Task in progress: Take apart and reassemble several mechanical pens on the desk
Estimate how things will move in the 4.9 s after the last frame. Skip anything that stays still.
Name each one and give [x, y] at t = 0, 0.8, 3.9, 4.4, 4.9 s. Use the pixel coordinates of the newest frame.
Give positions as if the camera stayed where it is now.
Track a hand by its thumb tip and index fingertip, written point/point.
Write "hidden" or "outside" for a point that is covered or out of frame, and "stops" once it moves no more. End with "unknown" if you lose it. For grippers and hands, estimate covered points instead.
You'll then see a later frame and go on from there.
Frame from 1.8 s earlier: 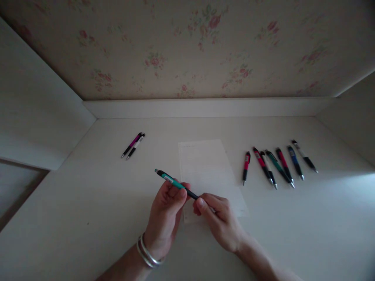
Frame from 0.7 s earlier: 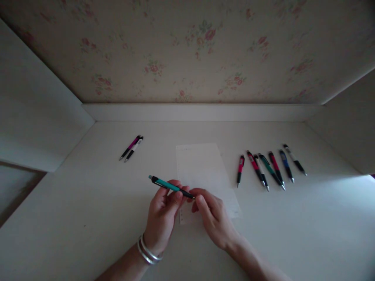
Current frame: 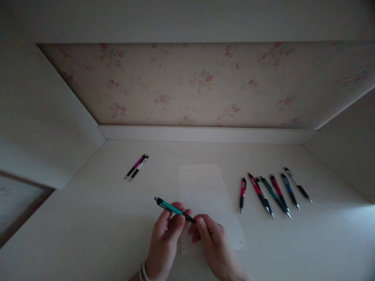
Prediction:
teal pen with black grip: [176, 211] [177, 207] hidden hidden [305, 201]

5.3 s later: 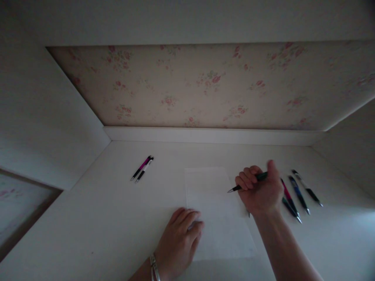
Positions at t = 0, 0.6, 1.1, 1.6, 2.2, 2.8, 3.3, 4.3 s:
teal pen with black grip: [253, 180] [218, 166] [216, 167] [216, 167] [222, 167] [221, 185] [241, 186] [250, 198]
left hand: [199, 232]/[206, 228] [201, 232]/[207, 228] [202, 232]/[206, 228] [202, 233]/[207, 228] [201, 234]/[207, 229] [199, 233]/[207, 229] [200, 232]/[206, 229] [141, 175]/[141, 175]
right hand: [266, 161]/[256, 176] [205, 162]/[207, 162] [208, 165]/[208, 170] [209, 165]/[208, 170] [213, 159]/[209, 160] [223, 185]/[224, 168] [248, 208]/[232, 204] [237, 226]/[223, 228]

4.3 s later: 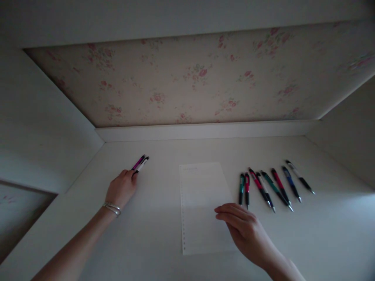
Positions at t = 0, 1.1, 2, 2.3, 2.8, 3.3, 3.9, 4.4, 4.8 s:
white pen with black clip: [141, 166] [192, 195] [188, 212] [188, 215] [186, 217] [185, 227] [182, 218] [180, 215] [185, 228]
left hand: [135, 174]/[135, 175] [200, 208]/[200, 209] [207, 221]/[205, 215] [208, 222]/[206, 218] [208, 222]/[205, 222] [206, 221]/[200, 240] [199, 209]/[189, 228] [196, 209]/[188, 227] [202, 217]/[203, 232]
right hand: [228, 217]/[215, 220] [205, 219]/[202, 224] [212, 214]/[217, 236] [214, 217]/[216, 235] [213, 222]/[211, 231] [213, 217]/[218, 242] [212, 214]/[219, 236] [209, 221]/[208, 227] [212, 213]/[223, 239]

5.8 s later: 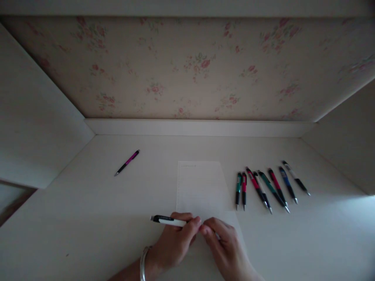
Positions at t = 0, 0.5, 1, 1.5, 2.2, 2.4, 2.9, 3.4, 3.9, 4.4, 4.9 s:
white pen with black clip: [175, 222] [174, 222] [175, 221] [172, 217] [175, 222] [176, 224] [170, 218] [168, 216] [168, 217] [172, 221] [174, 224]
silver pen tip cone: hidden hidden hidden [211, 207] [206, 201] [200, 205] stops
short black rubber grip sleeve: hidden hidden hidden hidden hidden hidden [199, 216] [212, 199] [206, 198] [200, 181] [200, 181]
left hand: [198, 217]/[190, 235] [199, 213]/[191, 236] [200, 214]/[191, 238] [194, 207]/[189, 232] [194, 209]/[193, 232] [197, 214]/[193, 236] [191, 207]/[188, 226] [191, 203]/[188, 218] [192, 204]/[189, 221] [196, 210]/[191, 234] [195, 216]/[193, 239]
right hand: [201, 227]/[202, 240] [205, 217]/[204, 237] [204, 219]/[202, 236] [210, 209]/[207, 208] [214, 212]/[208, 199] [200, 224]/[192, 221] [204, 216]/[200, 214] [216, 204]/[213, 198] [211, 205]/[207, 200] [211, 205]/[201, 208] [199, 221]/[198, 234]

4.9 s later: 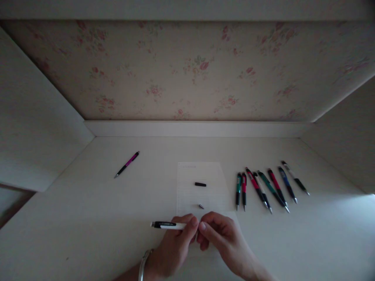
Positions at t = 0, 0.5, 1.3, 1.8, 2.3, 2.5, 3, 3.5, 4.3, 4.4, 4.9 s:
white pen with black clip: [174, 226] [173, 226] [174, 222] [174, 221] [174, 220] [175, 220] [174, 220] [174, 220] [172, 219] stops
left hand: [196, 217]/[193, 241] [190, 214]/[188, 236] [191, 211]/[188, 232] [191, 210]/[188, 231] [191, 210]/[189, 230] [191, 209]/[188, 230] [191, 209]/[189, 230] [190, 208]/[190, 227] [189, 205]/[188, 225] [187, 205]/[189, 225] [190, 206]/[186, 224]
right hand: [200, 222]/[199, 236] [199, 221]/[203, 247] [198, 225]/[201, 230] [200, 223]/[198, 226] [203, 217]/[200, 232] [199, 221]/[201, 231] [200, 221]/[199, 229] [204, 215]/[198, 223] [201, 221]/[203, 221] [201, 221]/[203, 221] [202, 221]/[204, 218]

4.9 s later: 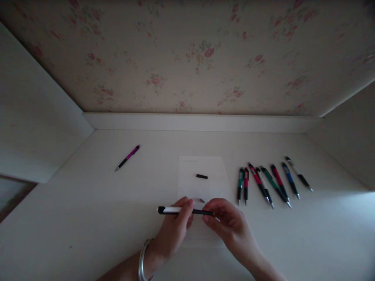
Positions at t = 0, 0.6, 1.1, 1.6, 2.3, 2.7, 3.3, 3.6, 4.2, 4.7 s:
white pen with black clip: [173, 210] [169, 207] [165, 206] [168, 206] [170, 209] [169, 207] [173, 208] [177, 205] [180, 196] [181, 196]
black lower pen barrel tube: [203, 212] [211, 208] [218, 194] [211, 193] [211, 196] stops
thin ink refill: hidden [194, 207] [192, 195] [194, 195] [195, 200] [196, 195] [198, 198] [201, 195] [219, 185] [218, 187]
left hand: [191, 200]/[187, 217] [189, 196]/[183, 212] [184, 190]/[180, 206] [185, 192]/[183, 207] [187, 195]/[185, 210] [186, 191]/[184, 208] [189, 194]/[188, 211] [193, 194]/[193, 205] [193, 186]/[195, 190] [190, 189]/[190, 188]
right hand: [204, 215]/[206, 211] [213, 208]/[215, 205] [223, 194]/[224, 192] [216, 200]/[213, 200] [203, 213]/[197, 195] [217, 197]/[213, 189] [206, 208]/[200, 192] [206, 204]/[200, 190] [222, 193]/[219, 182] [219, 194]/[215, 186]

